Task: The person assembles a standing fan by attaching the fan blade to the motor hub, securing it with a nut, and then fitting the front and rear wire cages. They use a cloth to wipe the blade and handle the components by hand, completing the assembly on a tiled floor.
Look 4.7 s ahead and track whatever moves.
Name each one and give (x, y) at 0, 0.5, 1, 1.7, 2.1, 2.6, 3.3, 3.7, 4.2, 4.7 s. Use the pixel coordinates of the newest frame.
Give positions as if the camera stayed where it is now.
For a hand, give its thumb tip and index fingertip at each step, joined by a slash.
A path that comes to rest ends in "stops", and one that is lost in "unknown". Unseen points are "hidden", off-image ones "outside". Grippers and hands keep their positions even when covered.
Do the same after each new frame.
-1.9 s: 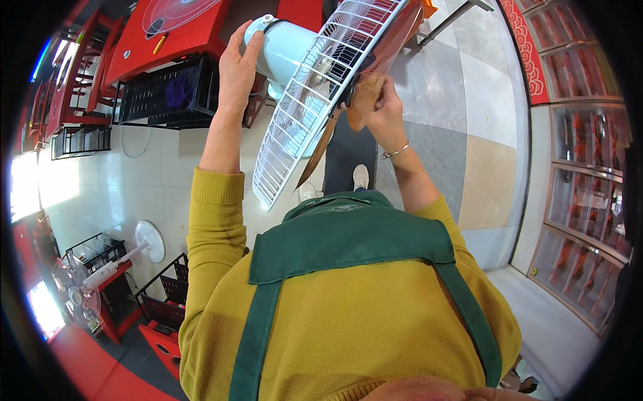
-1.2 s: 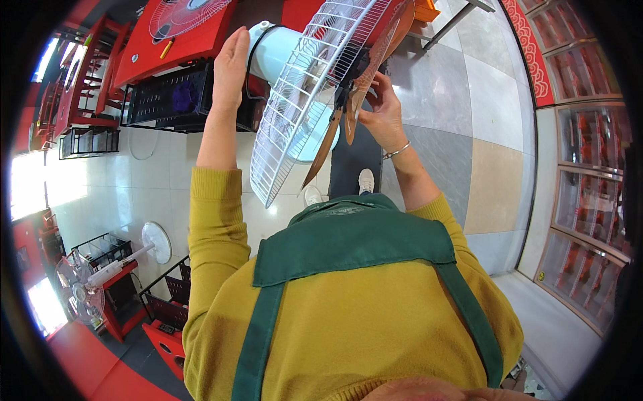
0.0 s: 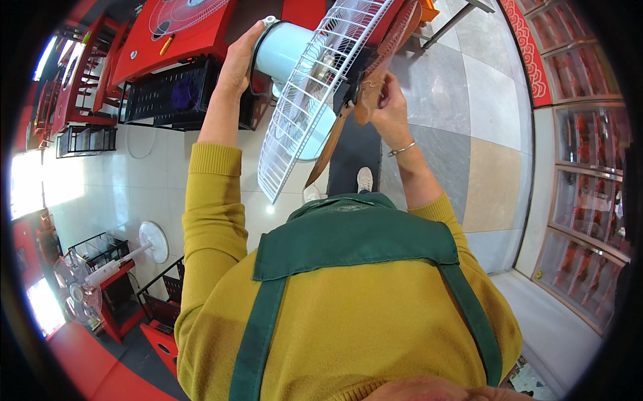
copper five-blade fan propeller: (360, 76) (364, 77) (366, 80) (364, 78) (414, 77) (437, 90) (415, 91) (397, 84) (381, 82) (368, 83)
left hand: (259, 23)/(273, 28) (260, 24)/(273, 28) (258, 24)/(268, 26) (292, 242)/(287, 231) (350, 174)/(349, 161) (429, 101)/(423, 86) (408, 93)/(405, 92) (331, 81)/(333, 80) (329, 73)/(333, 70) (325, 76)/(332, 73)
right hand: (351, 104)/(371, 70) (355, 98)/(369, 76) (355, 103)/(372, 77) (363, 103)/(372, 72) (418, 93)/(415, 75) (452, 108)/(434, 91) (425, 112)/(416, 92) (404, 105)/(403, 86) (378, 105)/(383, 83) (363, 105)/(373, 82)

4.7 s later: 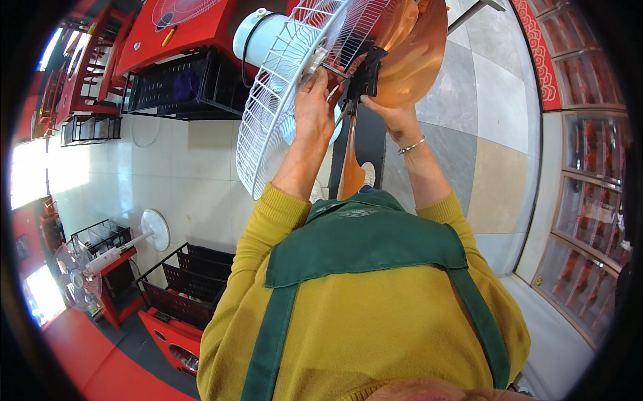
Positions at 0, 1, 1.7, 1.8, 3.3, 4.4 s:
copper five-blade fan propeller: (366, 77) (361, 78) (359, 77) (359, 77) (351, 69) (351, 71)
left hand: (320, 70)/(329, 67) (143, 125)/(158, 97) (263, 20)/(256, 18) (263, 20)/(256, 17) (269, 17)/(260, 11) (269, 16)/(258, 11)
right hand: (360, 101)/(371, 77) (352, 102)/(372, 70) (345, 103)/(366, 67) (345, 102)/(366, 66) (342, 99)/(365, 65) (344, 94)/(364, 61)

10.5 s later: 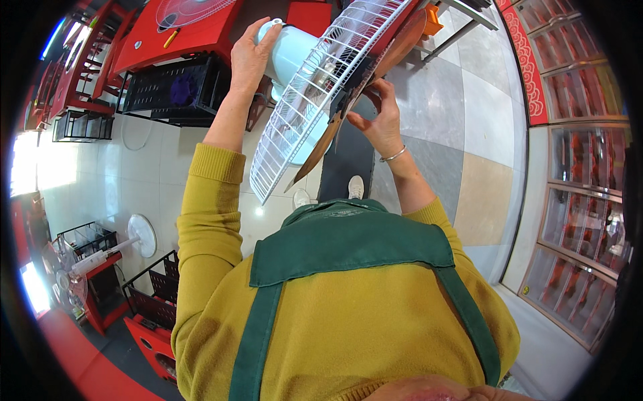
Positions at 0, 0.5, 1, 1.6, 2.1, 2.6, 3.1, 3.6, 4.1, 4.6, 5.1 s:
copper five-blade fan propeller: (355, 85) (353, 85) (353, 89) (352, 82) (342, 84) (338, 83) (339, 84) (341, 85) (341, 85) (363, 92) (355, 82)
light blue standing fan with rear wire cage: (318, 69) (319, 70) (322, 70) (320, 68) (295, 66) (292, 51) (291, 51) (293, 55) (301, 74) (322, 72) (318, 69)
left hand: (279, 28)/(269, 20) (279, 30)/(268, 22) (281, 29)/(270, 22) (278, 29)/(268, 22) (263, 25)/(264, 22) (247, 32)/(251, 24) (244, 34)/(248, 24) (244, 37)/(248, 25) (261, 34)/(255, 29) (280, 29)/(269, 22) (276, 28)/(267, 23)
right hand: (346, 112)/(368, 80) (345, 112)/(368, 80) (343, 109)/(367, 78) (342, 109)/(365, 79) (330, 102)/(357, 71) (322, 105)/(354, 70) (323, 104)/(355, 70) (326, 106)/(353, 73) (334, 110)/(358, 76) (346, 111)/(367, 79) (343, 108)/(363, 77)

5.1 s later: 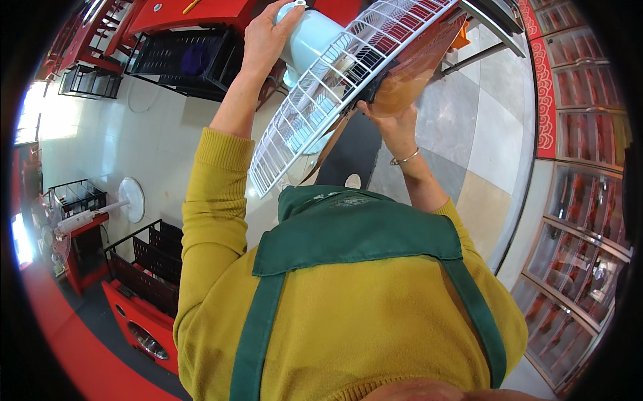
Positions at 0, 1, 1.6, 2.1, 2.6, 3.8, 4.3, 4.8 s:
copper five-blade fan propeller: (374, 82) (373, 80) (388, 91) (378, 86) (373, 81) (373, 76) (373, 76) (366, 71)
right hand: (356, 107)/(384, 78) (358, 106)/(385, 77) (371, 116)/(396, 89) (365, 112)/(389, 83) (359, 107)/(386, 75) (361, 103)/(385, 74) (360, 103)/(382, 75) (353, 95)/(373, 68)

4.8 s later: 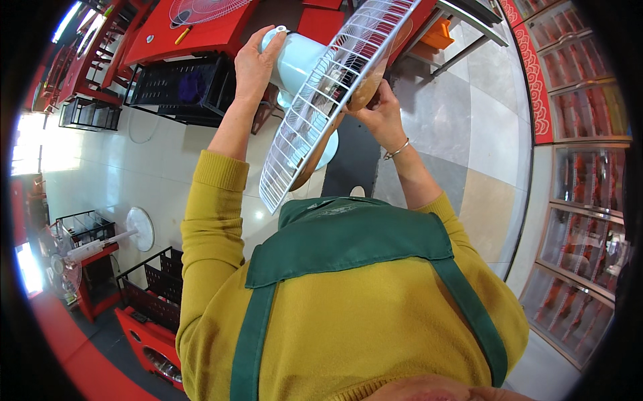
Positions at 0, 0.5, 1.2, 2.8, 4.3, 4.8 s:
copper five-blade fan propeller: (352, 83) (352, 84) (354, 92) (342, 99) (364, 103) (364, 103)
light blue standing fan with rear wire cage: (321, 74) (322, 73) (326, 75) (335, 70) stops
left hand: (283, 35)/(273, 29) (283, 36)/(275, 30) (288, 35)/(277, 29) (369, 181)/(366, 168) (356, 130)/(347, 127) (358, 127)/(352, 124)
right hand: (342, 108)/(359, 80) (343, 107)/(359, 83) (343, 111)/(360, 87) (361, 123)/(357, 82) (350, 21)/(339, 24) (342, 46)/(323, 51)

